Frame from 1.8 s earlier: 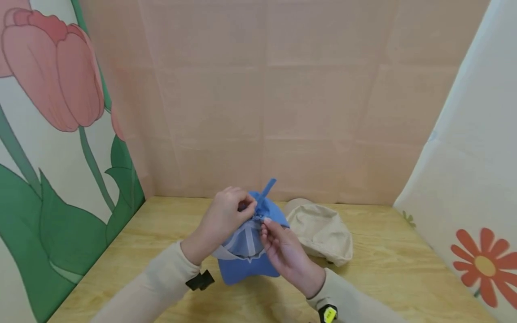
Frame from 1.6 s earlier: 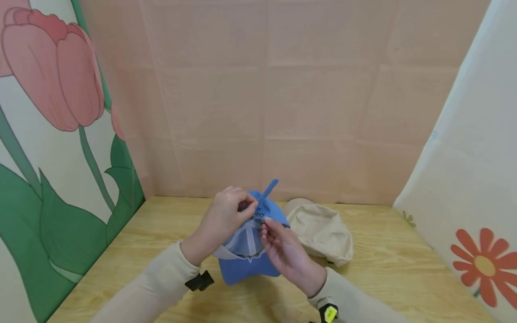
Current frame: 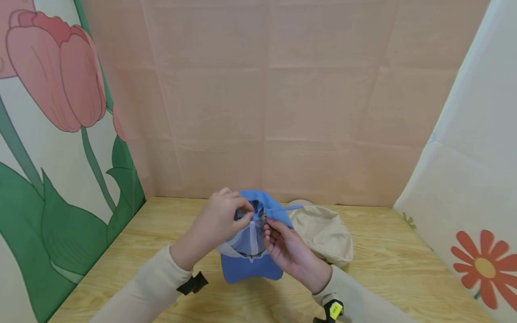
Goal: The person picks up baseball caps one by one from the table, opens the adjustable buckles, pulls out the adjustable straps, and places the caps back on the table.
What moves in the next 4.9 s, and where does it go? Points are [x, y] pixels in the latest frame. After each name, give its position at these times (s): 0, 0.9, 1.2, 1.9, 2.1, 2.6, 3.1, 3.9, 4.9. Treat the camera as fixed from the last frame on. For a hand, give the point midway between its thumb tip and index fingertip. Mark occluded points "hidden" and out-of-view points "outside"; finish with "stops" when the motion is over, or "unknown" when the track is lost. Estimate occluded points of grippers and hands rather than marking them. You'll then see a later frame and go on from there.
left hand: [265, 215] [270, 218] [269, 218] [271, 215] stops
right hand: [281, 220] [283, 219] [285, 219] [287, 218] [287, 218] [287, 219] [289, 217] [287, 218] [291, 217]

